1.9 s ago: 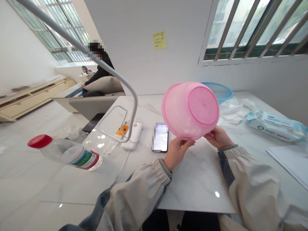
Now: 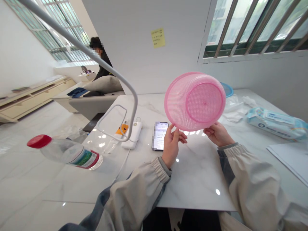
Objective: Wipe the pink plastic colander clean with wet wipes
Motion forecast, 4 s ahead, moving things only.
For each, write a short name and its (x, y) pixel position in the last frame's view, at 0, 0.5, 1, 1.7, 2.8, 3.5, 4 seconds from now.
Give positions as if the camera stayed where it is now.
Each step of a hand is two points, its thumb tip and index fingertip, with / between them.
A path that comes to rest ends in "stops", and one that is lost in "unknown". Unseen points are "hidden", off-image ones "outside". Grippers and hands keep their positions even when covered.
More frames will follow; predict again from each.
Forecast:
pink plastic colander: (195, 101) (200, 101) (198, 100) (197, 108) (192, 108) (188, 108) (185, 108)
white wet wipe: hidden hidden hidden hidden (213, 124) (214, 120) (216, 116)
left hand: (179, 127)/(179, 124) (184, 130)/(179, 120) (195, 140)/(190, 127) (176, 126)/(177, 127) (184, 129)/(185, 135) (179, 128)/(180, 134) (178, 128)/(179, 132)
right hand: (203, 125)/(211, 126) (207, 124)/(215, 124) (205, 123)/(213, 125) (214, 124)/(223, 127) (208, 127)/(213, 127) (215, 125)/(221, 128) (216, 126)/(223, 127)

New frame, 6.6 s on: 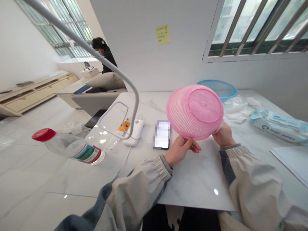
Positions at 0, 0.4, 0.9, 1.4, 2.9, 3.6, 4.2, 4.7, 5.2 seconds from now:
pink plastic colander: (195, 112) (191, 107) (194, 104) (199, 106) (244, 92) (215, 100) (195, 113) (192, 111) (197, 102)
white wet wipe: (218, 128) (208, 131) (201, 138) (201, 141) (204, 131) (204, 125) (196, 131) (192, 135) (179, 132)
left hand: (196, 136)/(198, 146) (192, 132)/(194, 143) (194, 133)/(195, 143) (196, 136)/(197, 148) (197, 138)/(197, 138) (198, 139)/(199, 142) (204, 145)/(198, 140) (197, 137)/(193, 137) (184, 130)/(184, 133)
right hand: (211, 121)/(212, 118) (205, 124)/(202, 124) (198, 135)/(195, 134) (197, 139)/(203, 142) (205, 126)/(206, 126) (204, 125)/(202, 127) (197, 131)/(200, 141) (195, 135)/(189, 140) (214, 125)/(202, 124)

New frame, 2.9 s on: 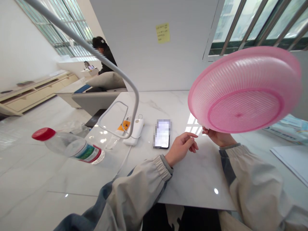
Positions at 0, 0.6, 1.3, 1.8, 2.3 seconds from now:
pink plastic colander: (244, 91) (215, 99) (195, 112) (192, 110) (197, 101)
white wet wipe: (205, 130) (204, 125) (196, 131) (192, 134) (179, 132)
left hand: (197, 138)/(197, 138) (198, 139)/(199, 141) (204, 145)/(198, 139) (198, 136)/(193, 137) (184, 129)/(184, 133)
right hand: (206, 126)/(206, 126) (204, 125)/(203, 127) (197, 131)/(200, 140) (195, 135)/(189, 139) (214, 124)/(202, 124)

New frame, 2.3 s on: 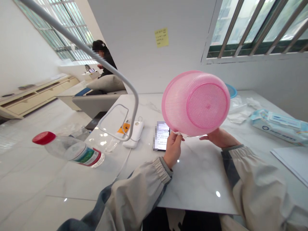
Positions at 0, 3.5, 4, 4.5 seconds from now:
pink plastic colander: (196, 104) (205, 133) (204, 128) (203, 123)
white wet wipe: (179, 134) (178, 140) (191, 145) (190, 151)
left hand: (184, 132)/(184, 135) (177, 127)/(185, 130) (196, 141)/(198, 146) (203, 152)/(199, 143)
right hand: (214, 127)/(201, 126) (222, 122)/(226, 120) unknown

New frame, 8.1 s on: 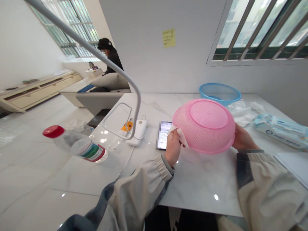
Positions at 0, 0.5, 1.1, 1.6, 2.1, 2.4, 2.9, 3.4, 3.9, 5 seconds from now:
pink plastic colander: (204, 126) (209, 126) (215, 132) (216, 140) (224, 163) (202, 126) (206, 124) (210, 128) (211, 143) (206, 124)
white wet wipe: (179, 135) (196, 144) (192, 144) (184, 141) (180, 136) (177, 133) (198, 143) (192, 143) (179, 141) (196, 142)
left hand: (180, 127)/(183, 134) (197, 143)/(199, 142) (193, 136)/(195, 140) (187, 129)/(188, 140) unknown
right hand: (227, 122)/(221, 121) (228, 124)/(229, 120) (233, 125)/(235, 123) (231, 127)/(236, 127) (225, 132)/(231, 130) (227, 122)/(222, 123) (226, 123)/(226, 117) (228, 123)/(229, 121) (226, 128)/(231, 127) (225, 123)/(224, 118)

